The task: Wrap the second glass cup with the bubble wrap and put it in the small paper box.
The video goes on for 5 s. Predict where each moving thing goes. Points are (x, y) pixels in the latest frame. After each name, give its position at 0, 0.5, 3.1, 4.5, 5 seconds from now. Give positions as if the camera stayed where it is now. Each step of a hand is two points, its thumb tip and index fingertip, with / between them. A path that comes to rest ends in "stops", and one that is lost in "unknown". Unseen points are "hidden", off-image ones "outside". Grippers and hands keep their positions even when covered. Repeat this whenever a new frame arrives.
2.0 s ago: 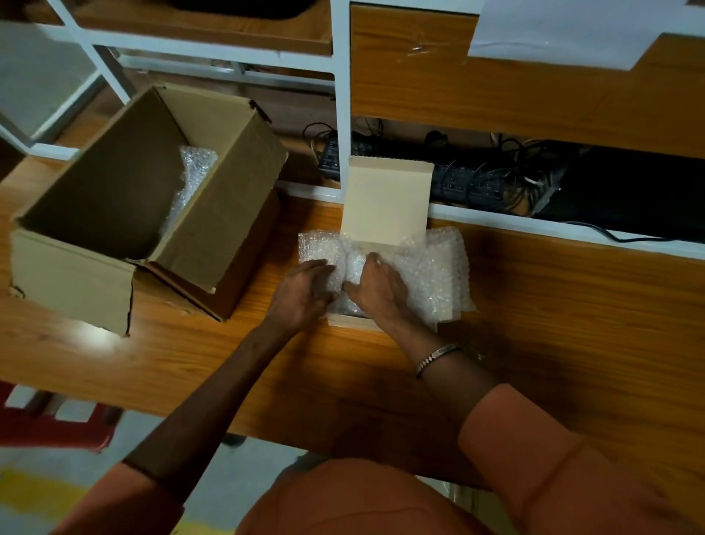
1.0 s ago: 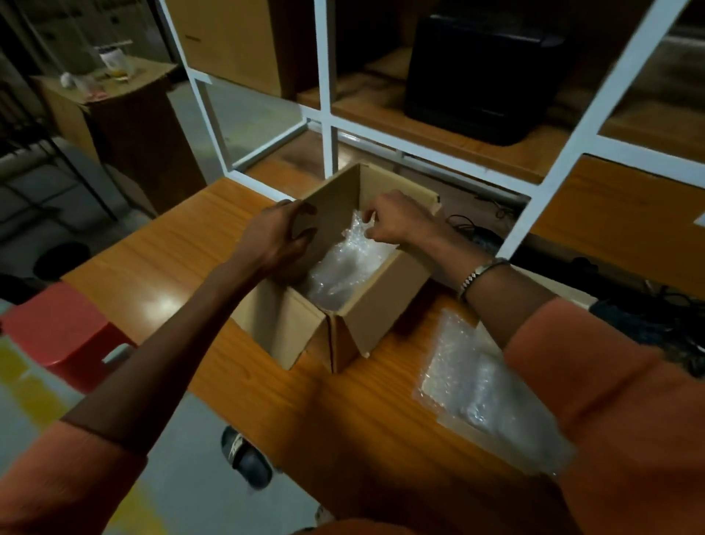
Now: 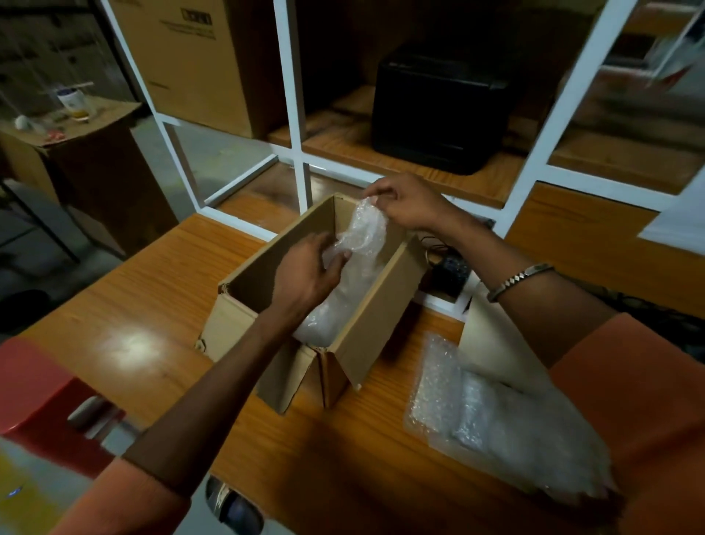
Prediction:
crumpled bubble wrap sheet: (350, 265) (312, 236) outside outside outside
left hand: (354, 251)/(340, 235) (290, 209)/(277, 202) outside/(510, 524) outside outside/(617, 527)
right hand: (373, 200)/(359, 197) (374, 227)/(360, 226) outside/(616, 515) outside/(619, 531) outside/(628, 492)

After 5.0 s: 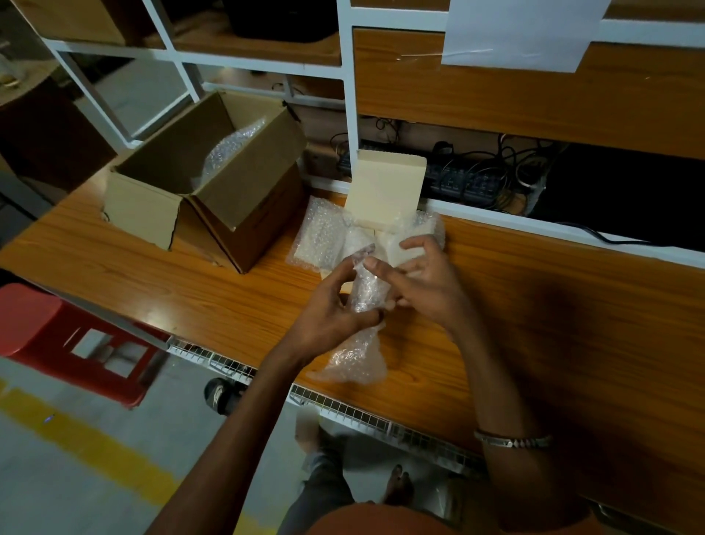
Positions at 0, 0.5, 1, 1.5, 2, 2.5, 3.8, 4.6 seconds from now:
second clear glass cup: (372, 289) (367, 291) (376, 290) (380, 297) (384, 301) (391, 290) (389, 288) (383, 290)
crumpled bubble wrap sheet: (361, 325) (370, 292) (384, 286) (391, 296) (394, 307) (394, 316) (399, 302) (392, 295)
left hand: (381, 314)/(374, 255) (368, 317)/(360, 256) (373, 313)/(370, 265) (376, 320)/(377, 276) (380, 323)/(385, 281) (387, 311)/(384, 274) (372, 282)/(372, 263) (389, 302)/(376, 272)
right hand: (368, 259)/(396, 242) (396, 271)/(391, 242) (404, 280)/(404, 240) (414, 271)/(410, 241) (403, 300)/(392, 258) (412, 285)/(410, 260) (401, 297)/(401, 256) (398, 282)/(389, 264)

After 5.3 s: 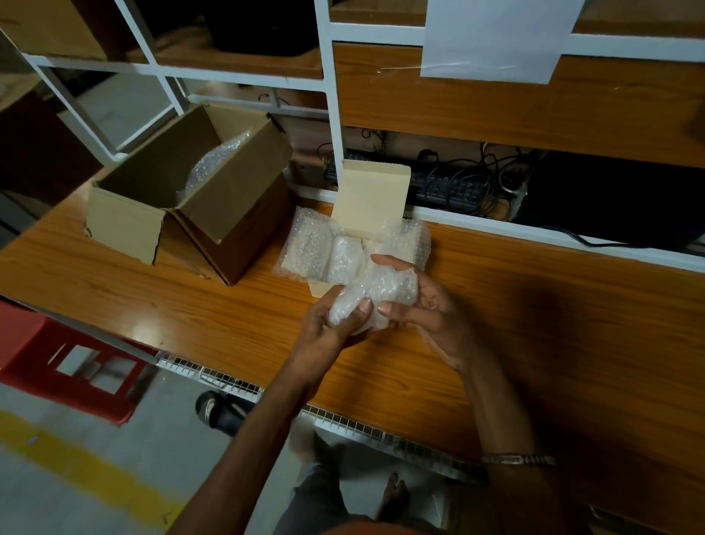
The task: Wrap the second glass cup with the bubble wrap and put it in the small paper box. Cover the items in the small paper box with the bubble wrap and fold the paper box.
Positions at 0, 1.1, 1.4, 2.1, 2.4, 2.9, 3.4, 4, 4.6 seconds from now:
second clear glass cup: (372, 298) (364, 262) (369, 269) hidden hidden hidden hidden hidden hidden
crumpled bubble wrap sheet: (373, 297) (374, 271) (378, 279) (371, 281) (379, 278) (376, 280) (380, 272) stops
long bubble wrap strip: (215, 162) (215, 162) (215, 162) (215, 162) (215, 162) (215, 162) (215, 162) (207, 179) (224, 137)
left hand: (365, 303)/(369, 293) (334, 274)/(336, 251) (335, 274)/(334, 251) (338, 276)/(334, 255) (339, 276)/(333, 255) (338, 278)/(332, 257) (242, 180)/(245, 160) (184, 193)/(179, 174) (204, 78)/(227, 80)
right hand: (382, 305)/(377, 260) (345, 240)/(370, 224) (345, 255)/(375, 237) (367, 260)/(365, 251) (375, 273)/(367, 245) (374, 274)/(368, 251) (285, 183)/(291, 177) (240, 156)/(235, 145) (224, 102)/(221, 104)

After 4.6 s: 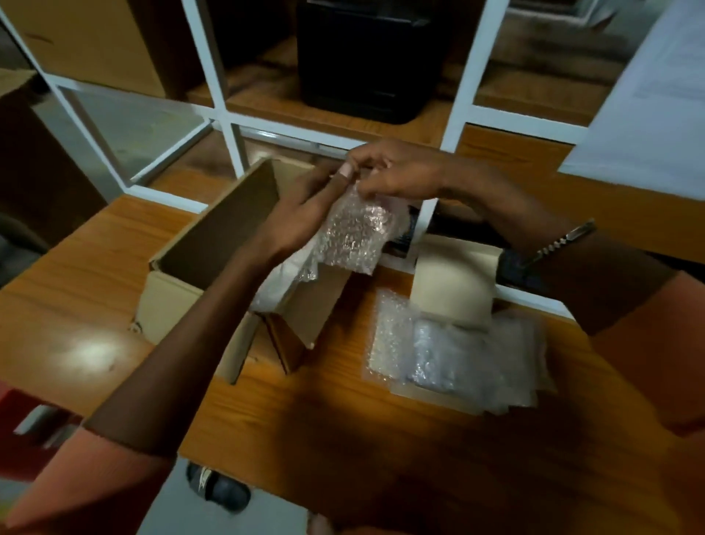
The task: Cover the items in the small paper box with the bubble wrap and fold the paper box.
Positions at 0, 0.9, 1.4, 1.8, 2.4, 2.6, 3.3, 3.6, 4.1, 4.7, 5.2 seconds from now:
long bubble wrap strip: (347, 232) (493, 341) (479, 350) (472, 358) (445, 354) (440, 353) (453, 352) (453, 354) (460, 349) (456, 351) (446, 339)
wide bubble wrap sheet: (452, 355) hidden hidden hidden hidden hidden hidden (447, 358) (446, 354) (444, 353) (432, 345)
left hand: (349, 168)/(361, 165) (435, 333)/(427, 310) (434, 312)/(411, 297) (448, 324)/(438, 292) (426, 377)/(425, 334) (426, 382)/(421, 329) (485, 381)/(480, 351) (480, 383)/(473, 354) (468, 370)/(467, 344) (476, 370)/(466, 327) (473, 371)/(468, 347)
right hand: (357, 193)/(349, 192) (592, 334)/(585, 334) (552, 333)/(577, 353) (515, 327)/(512, 300) (481, 380)/(479, 354) (478, 383)/(473, 352) (531, 349)/(556, 345) (536, 373)/(521, 366) (507, 343)/(509, 320) (488, 322)/(494, 310) (517, 344)/(519, 331)

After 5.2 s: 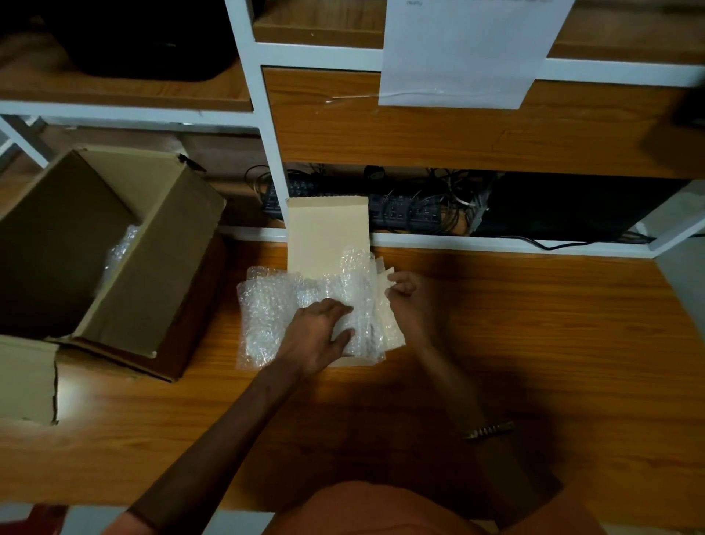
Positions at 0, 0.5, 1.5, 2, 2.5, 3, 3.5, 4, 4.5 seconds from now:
long bubble wrap strip: (329, 303) (316, 308) (308, 315) (321, 302) (330, 304) (324, 311) stops
wide bubble wrap sheet: (319, 312) (308, 315) (303, 318) (321, 304) (330, 304) (324, 311) stops
left hand: (351, 330)/(348, 307) (341, 336)/(341, 314) (271, 308)/(234, 308) (335, 310)/(307, 291) (332, 331)/(327, 305) (319, 323)/(322, 320) (333, 344)/(320, 321) (331, 344)/(312, 289) (324, 340)/(314, 288)
right hand: (388, 292)/(390, 279) (352, 296)/(350, 284) (331, 329)/(330, 321) (344, 343)/(341, 322) (344, 325)/(339, 313) (335, 325)/(326, 316) (330, 335)/(327, 298) (332, 340)/(328, 293) (325, 335)/(323, 280)

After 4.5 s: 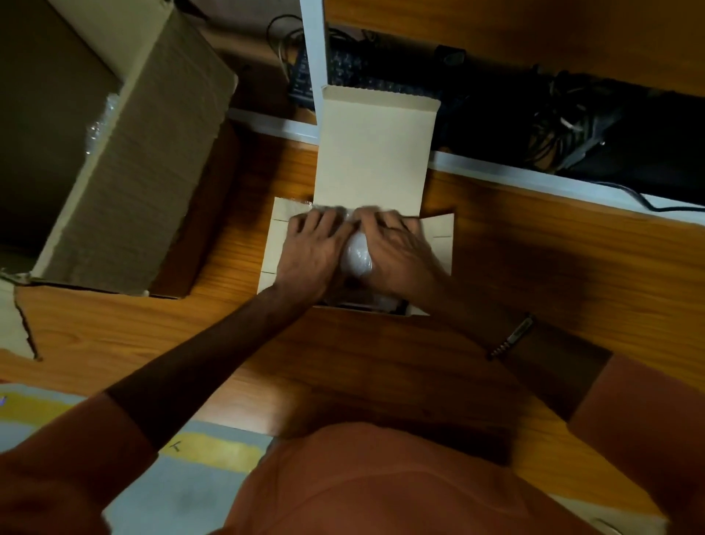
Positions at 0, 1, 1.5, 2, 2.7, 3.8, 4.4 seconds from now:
long bubble wrap strip: (356, 256) (348, 262) (360, 263) (359, 261) (358, 259) (356, 272) (356, 272)
wide bubble wrap sheet: (356, 256) (348, 262) (360, 263) (359, 261) (358, 259) (356, 272) (356, 272)
small bubble wrap piece: (101, 124) (101, 124) (101, 124) (101, 124) (101, 124) (101, 124) (137, 164)
left hand: (348, 283)/(345, 219) (308, 258)/(265, 244) (348, 271)/(347, 257) (349, 295)/(340, 221) (346, 296)/(345, 223) (251, 223)/(250, 169) outside
right hand: (350, 279)/(357, 211) (359, 291)/(366, 217) (368, 292)/(373, 219) (370, 294)/(373, 218) (357, 291)/(365, 227) (327, 181)/(308, 160) (70, 140)/(54, 110)

